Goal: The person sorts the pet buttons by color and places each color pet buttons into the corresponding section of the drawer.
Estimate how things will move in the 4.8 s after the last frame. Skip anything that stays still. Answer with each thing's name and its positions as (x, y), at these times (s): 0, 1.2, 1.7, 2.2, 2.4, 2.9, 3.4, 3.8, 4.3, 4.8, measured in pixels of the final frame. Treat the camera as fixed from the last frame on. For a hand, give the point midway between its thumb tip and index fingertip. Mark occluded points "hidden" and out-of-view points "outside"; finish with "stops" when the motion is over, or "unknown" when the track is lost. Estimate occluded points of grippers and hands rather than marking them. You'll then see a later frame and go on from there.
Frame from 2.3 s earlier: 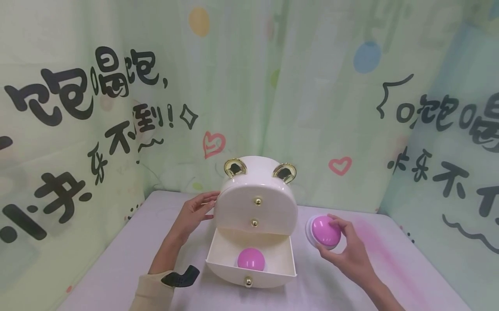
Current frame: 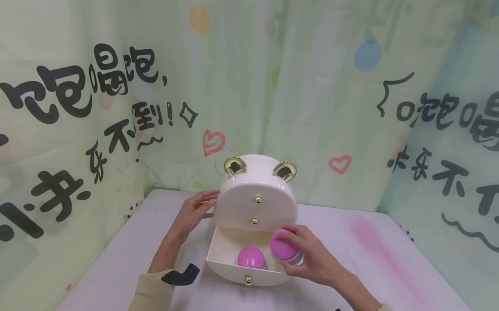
pink pet button with white base: (286, 247) (266, 254) stops
white drawer with gold knob: (250, 262) (250, 262) (250, 262) (250, 262) (250, 262) (251, 262) (251, 262) (251, 262) (251, 256) (252, 250)
right hand: (285, 248) (275, 257) (263, 276) (251, 294) (251, 293) (255, 282) (255, 277) (255, 276) (257, 268) (258, 260)

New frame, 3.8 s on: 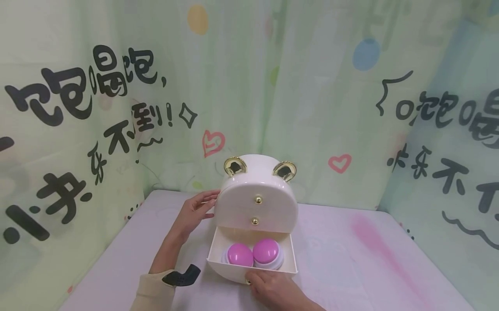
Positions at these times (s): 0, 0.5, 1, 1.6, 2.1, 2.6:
white drawer with gold knob: (252, 262) (252, 256) (252, 250) (254, 240) stops
right hand: (256, 276) (258, 268) (259, 260) (261, 246) (260, 241) (259, 240)

